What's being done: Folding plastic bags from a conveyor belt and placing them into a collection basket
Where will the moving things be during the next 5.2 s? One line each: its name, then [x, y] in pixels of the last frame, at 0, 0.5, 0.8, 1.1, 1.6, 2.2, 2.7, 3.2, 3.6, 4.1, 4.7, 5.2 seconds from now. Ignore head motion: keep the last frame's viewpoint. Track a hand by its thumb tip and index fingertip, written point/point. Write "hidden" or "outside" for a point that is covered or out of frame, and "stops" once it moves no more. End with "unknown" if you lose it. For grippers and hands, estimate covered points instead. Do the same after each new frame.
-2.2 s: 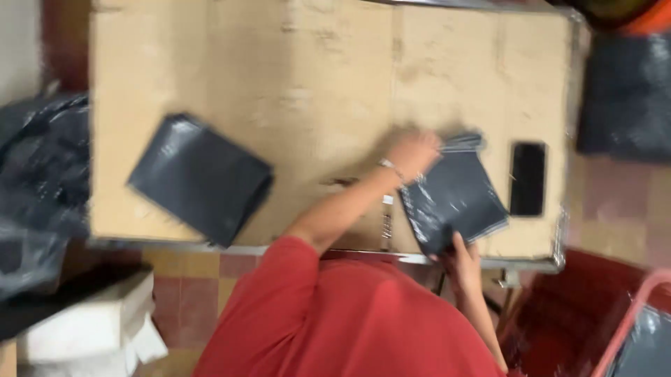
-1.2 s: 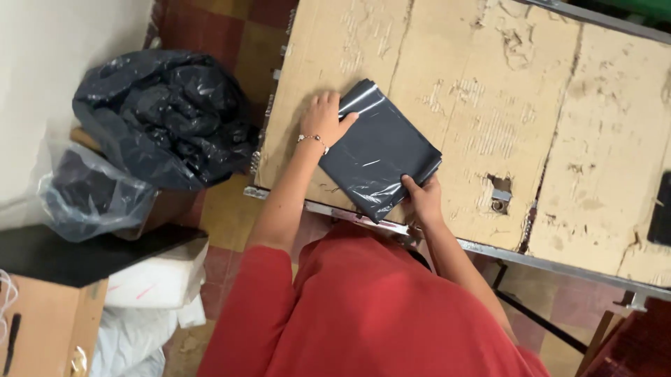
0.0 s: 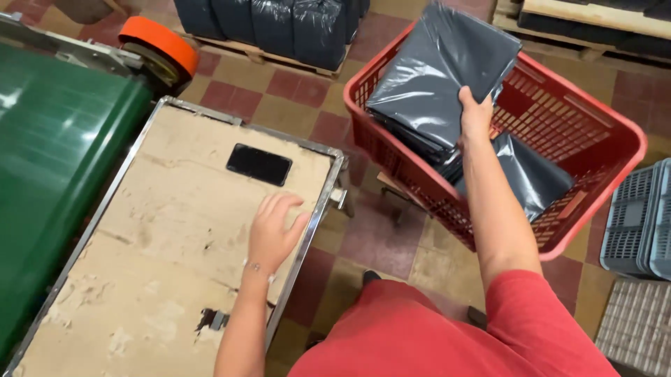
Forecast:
folded black plastic bag: [442, 79] [446, 104] [426, 108] hidden hidden hidden hidden hidden hidden hidden hidden hidden
black plastic bag: hidden hidden hidden outside [26, 157] [207, 154] stops
left hand: [307, 212]/[302, 203] [298, 220]/[295, 215] [185, 297]/[187, 295] [59, 350]/[75, 341] outside/[35, 347] outside outside outside outside outside outside outside
right hand: [460, 83]/[471, 81] [461, 112]/[492, 111] [398, 153]/[409, 129] [173, 224]/[177, 219] [104, 183]/[123, 194] [165, 308]/[180, 333] [201, 331]/[190, 321] [208, 361]/[212, 331] [195, 367]/[210, 339] [197, 339]/[202, 321] [187, 344]/[192, 314] [115, 376]/[120, 359]

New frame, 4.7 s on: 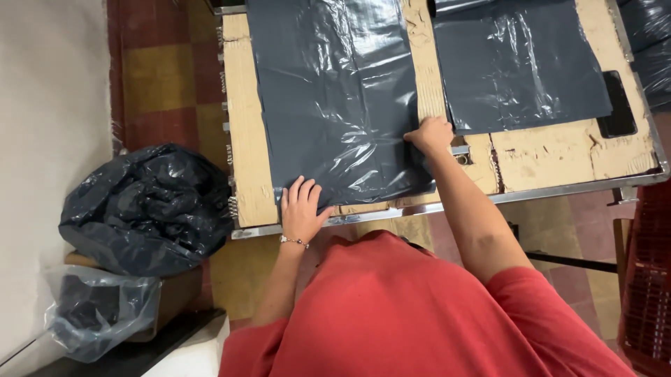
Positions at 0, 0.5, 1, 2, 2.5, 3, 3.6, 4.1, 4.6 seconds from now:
black plastic bag: [335, 89] [334, 92] [383, 147] [339, 80] [341, 70] [348, 107] [349, 115] [361, 130] [381, 145]
left hand: [333, 209]/[319, 188] [343, 208]/[315, 181] [275, 341]/[291, 307] [262, 65]/[243, 54] [311, 67]/[318, 64] [246, 116]/[257, 118] [273, 169]/[279, 161] [309, 208]/[306, 213] [321, 136]/[322, 149]
right hand: [403, 137]/[426, 126] [405, 97]/[407, 93] [562, 234]/[540, 203] [377, 25]/[393, 9] [384, 25]/[387, 12] [433, 114]/[421, 95] [427, 140]/[417, 128] [357, 189]/[346, 173] [408, 171]/[401, 175]

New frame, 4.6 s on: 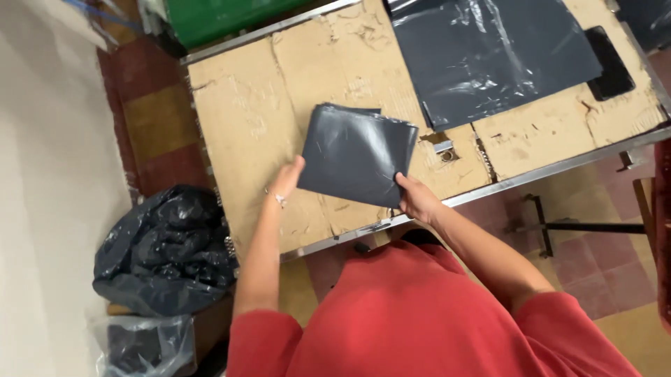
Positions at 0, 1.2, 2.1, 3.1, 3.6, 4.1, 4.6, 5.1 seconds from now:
black plastic bag: [356, 154] [300, 175] stops
black plastic bag: [491, 54] [439, 20] [465, 122] [425, 113] [440, 128] [444, 129] [462, 136] [483, 142]
left hand: [298, 156]/[305, 166] [493, 129]/[467, 88] [463, 214]/[456, 228] [372, 61]/[357, 67] [361, 65]/[397, 67] [412, 132]/[387, 111] [490, 152]/[477, 151] [469, 91]/[450, 99]
right hand: [392, 172]/[386, 177] [555, 26]/outside outside outside [537, 27]/[543, 15] [556, 135]/[536, 119] [463, 183]/[457, 168] [528, 159]/[513, 164]

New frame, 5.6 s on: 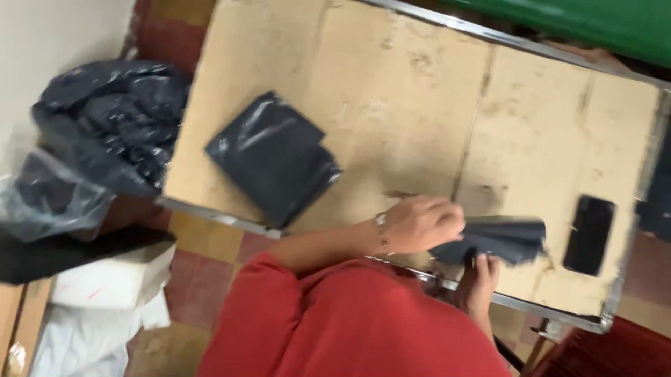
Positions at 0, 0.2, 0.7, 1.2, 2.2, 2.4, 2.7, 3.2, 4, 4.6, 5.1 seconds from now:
black plastic bag: [488, 240] [369, 179] [285, 154] [332, 228] outside outside outside outside hidden hidden hidden
left hand: [465, 233]/[450, 228] [323, 178]/[313, 154] [261, 130]/[242, 113] [310, 219]/[322, 211] outside outside outside outside [366, 94]/[365, 90] outside [280, 60]/[285, 66]
right hand: [481, 254]/[483, 264] [385, 199]/[396, 181] [303, 187]/[315, 179] [362, 240]/[374, 208] outside outside outside outside [472, 179]/[470, 169] [524, 28]/[497, 44] [451, 154]/[450, 152]

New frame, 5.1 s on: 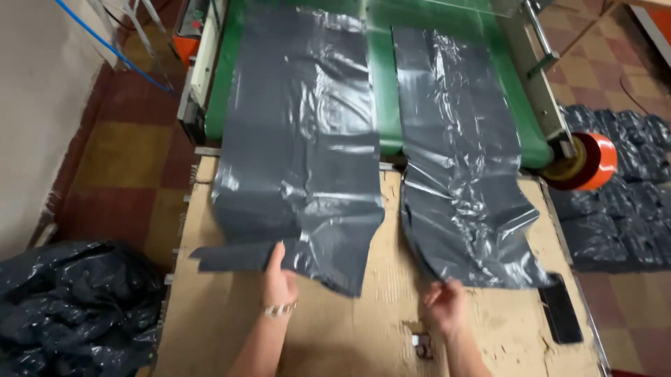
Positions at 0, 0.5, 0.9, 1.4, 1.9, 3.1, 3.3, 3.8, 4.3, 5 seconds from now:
black plastic bag: [299, 152] [284, 279] [325, 296] [319, 220] [315, 228] [304, 262] [306, 259] [311, 281] [303, 312] [297, 303]
black plastic bag: [463, 162] [470, 205] stops
left hand: [280, 246]/[283, 247] outside [263, 304]/[249, 315] [237, 293]/[216, 307] [222, 323]/[216, 326] [273, 297]/[254, 276] [322, 284]/[311, 253] [222, 240]/[267, 238] [222, 274]/[207, 264] [266, 371]/[253, 325]
right hand: [443, 282]/[441, 281] [383, 317]/[382, 312] [422, 367]/[418, 352] [380, 230]/[378, 229] [376, 278]/[377, 277] [380, 252]/[392, 234] [355, 201]/[366, 174] [358, 238]/[361, 231] [368, 346]/[368, 326] [333, 283]/[352, 254]

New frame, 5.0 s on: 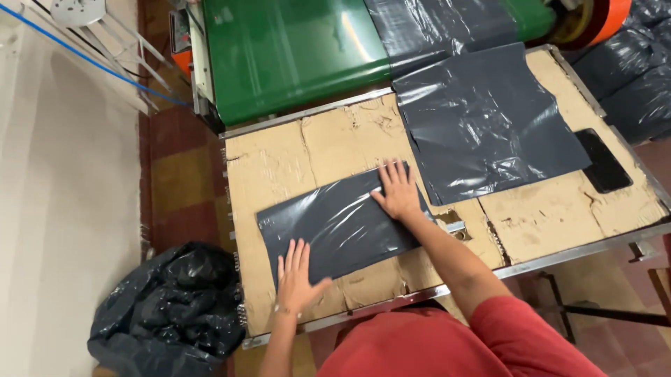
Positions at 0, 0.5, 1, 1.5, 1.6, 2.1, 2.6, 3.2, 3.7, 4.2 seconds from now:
black plastic bag: [341, 223] [367, 239] [372, 223] [323, 243] stops
black plastic bag: [477, 99] [477, 99] [477, 99] [477, 99] [568, 77] [585, 50] [605, 33] outside [504, 129] [483, 133]
left hand: [330, 276]/[309, 246] [348, 254]/[348, 262] [328, 224]/[321, 228] [403, 208]/[390, 188] [470, 210]/[456, 180] [479, 209]/[464, 178] [462, 174]/[457, 167] [608, 320]/[612, 314] [369, 124]/[403, 134] [407, 153]/[397, 155]
right hand: [365, 197]/[374, 169] [372, 306]/[364, 293] [411, 235]/[400, 244] [521, 150]/[531, 142] [537, 121]/[553, 113] [553, 112]/[542, 116] [568, 74]/[571, 66] outside [578, 87]/[579, 86] [509, 101]/[519, 99]

